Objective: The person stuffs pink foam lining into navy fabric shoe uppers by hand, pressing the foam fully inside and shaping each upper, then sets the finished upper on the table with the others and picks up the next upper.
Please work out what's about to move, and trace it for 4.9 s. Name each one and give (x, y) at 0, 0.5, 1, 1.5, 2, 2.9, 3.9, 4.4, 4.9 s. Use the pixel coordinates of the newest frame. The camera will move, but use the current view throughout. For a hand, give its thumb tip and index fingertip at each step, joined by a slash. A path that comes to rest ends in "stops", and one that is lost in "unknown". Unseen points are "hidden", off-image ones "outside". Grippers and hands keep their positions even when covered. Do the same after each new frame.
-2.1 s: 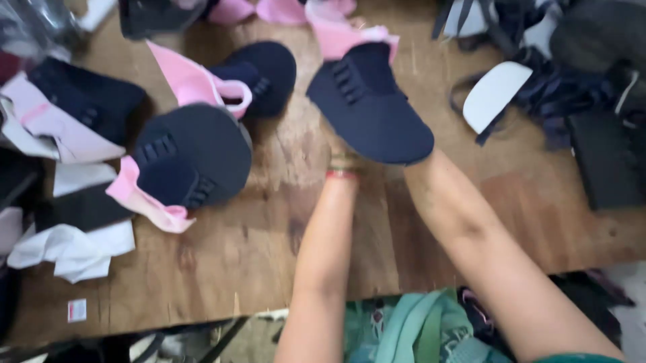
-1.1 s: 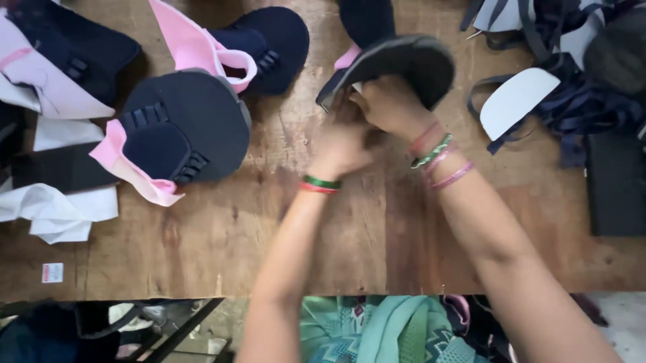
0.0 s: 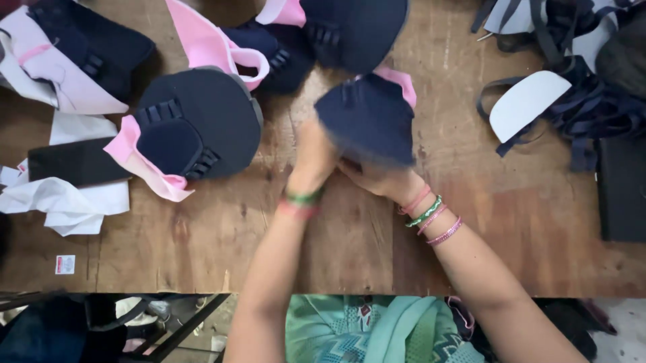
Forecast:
navy shoe upper with pink foam lining: (368, 119) (373, 164) (363, 144) (353, 127) (437, 122) (442, 95) (418, 110) (414, 129) (425, 125)
left hand: (342, 124)/(347, 113) (361, 176)/(362, 153) (345, 161)/(354, 138) (356, 193)/(347, 170) (414, 146)/(415, 127) (395, 137)/(399, 118) (376, 132)/(372, 135) (399, 177)/(388, 149) (404, 186)/(392, 152)
right hand: (343, 165)/(346, 134) (378, 184)/(378, 159) (369, 183)/(363, 156) (327, 159)/(322, 143) (405, 167)/(396, 152) (406, 114)/(405, 109) (391, 128)/(389, 113) (393, 185)/(396, 156) (405, 156)/(392, 138)

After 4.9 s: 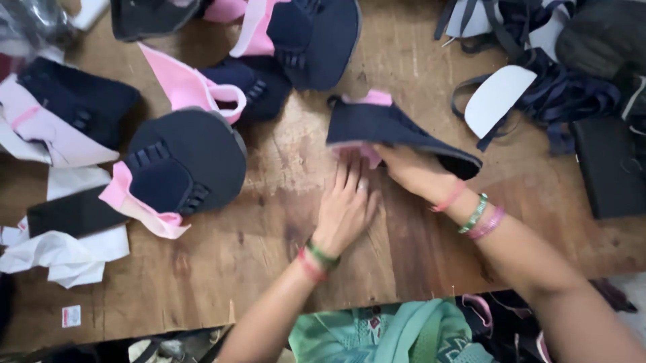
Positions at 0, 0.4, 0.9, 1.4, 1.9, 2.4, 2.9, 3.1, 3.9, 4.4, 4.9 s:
navy shoe upper with pink foam lining: (392, 127) (385, 128) (412, 126) (399, 114) (397, 127) (397, 122) (400, 122) (367, 170) (341, 138) (335, 132) (338, 128)
left hand: (381, 187)/(364, 156) (354, 165)/(358, 152) (403, 156)/(395, 123) (374, 133)/(379, 119) (396, 162)/(382, 133) (400, 163)/(384, 127) (375, 197)/(366, 195) (372, 197)/(369, 175) (359, 156)/(361, 147) (349, 147)/(353, 139) (353, 139)/(347, 134)
right hand: (379, 159)/(364, 144) (375, 164)/(363, 149) (410, 138)/(406, 129) (389, 126)/(384, 113) (405, 143)/(393, 134) (409, 144)/(391, 133) (356, 141)/(356, 132) (366, 167)/(353, 148) (365, 159)/(354, 141) (357, 146)/(356, 133) (370, 149)/(367, 147)

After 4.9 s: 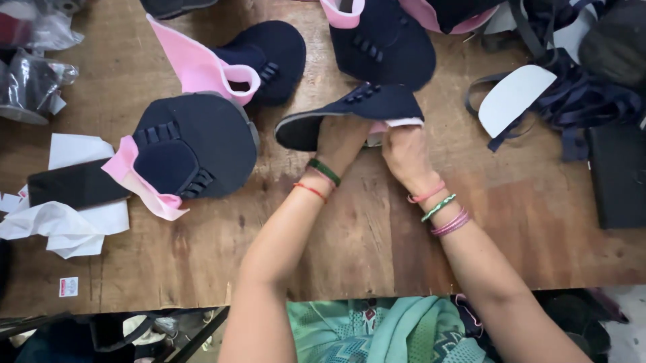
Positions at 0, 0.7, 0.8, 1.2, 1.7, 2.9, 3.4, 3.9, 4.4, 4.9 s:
navy shoe upper with pink foam lining: (355, 109) (387, 109) (382, 116) (381, 94) (361, 107) (357, 115) (355, 120) (365, 121) (364, 121) (389, 193)
left hand: (370, 123)/(363, 116) (360, 160)/(374, 146) (358, 176)/(363, 158) (360, 168)/(371, 153) (354, 146)/(359, 137) (356, 130)/(367, 116) (363, 164)/(370, 135) (367, 172)/(375, 140) (423, 92)/(420, 52) (433, 141)/(432, 118)
right hand: (387, 134)/(383, 132) (375, 139)/(379, 124) (371, 136)/(368, 114) (364, 131)/(368, 120) (378, 129)/(388, 92) (383, 143)/(384, 128) (361, 210)/(376, 149) (364, 198)/(379, 148) (369, 196)/(377, 161) (398, 204)/(411, 177)

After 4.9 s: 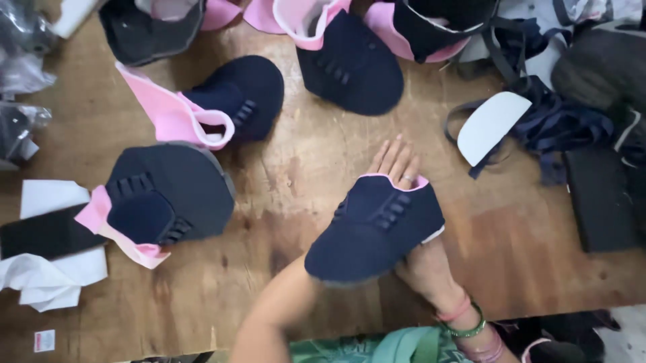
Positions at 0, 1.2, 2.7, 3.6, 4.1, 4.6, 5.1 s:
navy shoe upper with pink foam lining: (376, 226) (367, 171) (383, 170) hidden hidden hidden hidden
navy shoe upper with pink foam lining: (432, 28) (432, 28) (432, 28) (436, 11) (354, 199) (382, 222) (380, 245)
left hand: (416, 170)/(413, 148) (346, 214)/(346, 192) (370, 218)/(373, 183) (350, 280)/(350, 251) (351, 219)/(347, 181) (422, 266)/(426, 232) (396, 274)/(410, 260)
right hand: (385, 238)/(396, 210) (381, 198)/(367, 176) (395, 208)/(392, 180) (441, 25)/(448, 6) (395, 241)/(384, 229) (439, 183)/(436, 172) (382, 156)/(378, 153)

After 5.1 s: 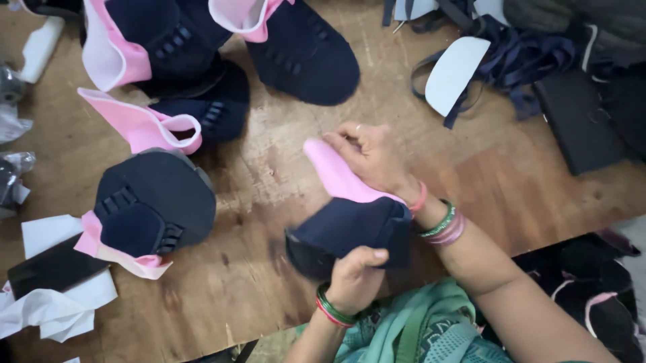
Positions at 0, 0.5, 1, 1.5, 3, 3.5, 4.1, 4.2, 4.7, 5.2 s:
navy shoe upper with pink foam lining: (351, 220) (325, 183) (339, 151) (342, 116) (356, 147) (349, 146) (352, 119) (353, 117) (340, 138) (358, 104)
left hand: (375, 246)/(387, 230) (366, 211)/(355, 186) (340, 179)/(341, 162) (349, 148)/(349, 152) (370, 165)/(369, 154) (352, 163)/(355, 160) (356, 161)/(338, 144) (356, 157)/(337, 140) (352, 161)/(346, 141) (359, 159)/(340, 137)
right hand: (332, 134)/(331, 131) (368, 219)/(358, 186) (364, 159)/(361, 145) (331, 226)/(331, 197) (340, 217)/(334, 183) (346, 217)/(341, 194) (359, 155)/(357, 147) (365, 151)/(363, 143) (355, 176)/(344, 154) (355, 141)/(355, 134)

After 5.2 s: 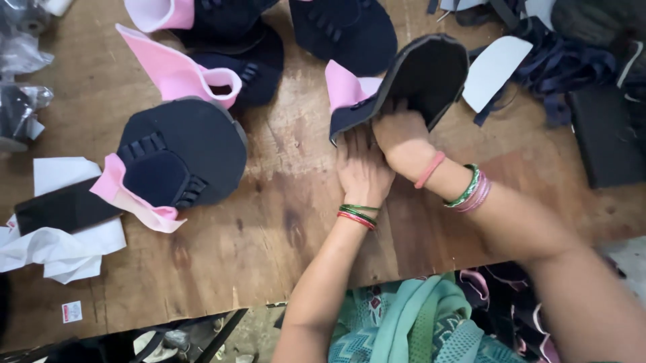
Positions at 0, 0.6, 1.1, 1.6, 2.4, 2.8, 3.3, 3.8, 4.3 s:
navy shoe upper with pink foam lining: (399, 91) (370, 114) (376, 132) (369, 129) (374, 87) (380, 79) (365, 117) (374, 154) (361, 145)
left hand: (388, 149)/(371, 124) (388, 156)/(378, 131) (382, 169)/(375, 144) (396, 137)/(382, 124) (363, 137)/(361, 130) (371, 91)/(361, 89) (340, 129)/(340, 119) (360, 170)/(355, 144) (358, 170)/(352, 135)
right hand: (385, 130)/(386, 123) (364, 165)/(358, 140) (347, 98)/(365, 62) (370, 98)/(377, 65) (365, 129)/(352, 102) (349, 169)/(353, 132) (354, 161)/(354, 135) (375, 180)/(372, 147) (369, 175)/(363, 152)

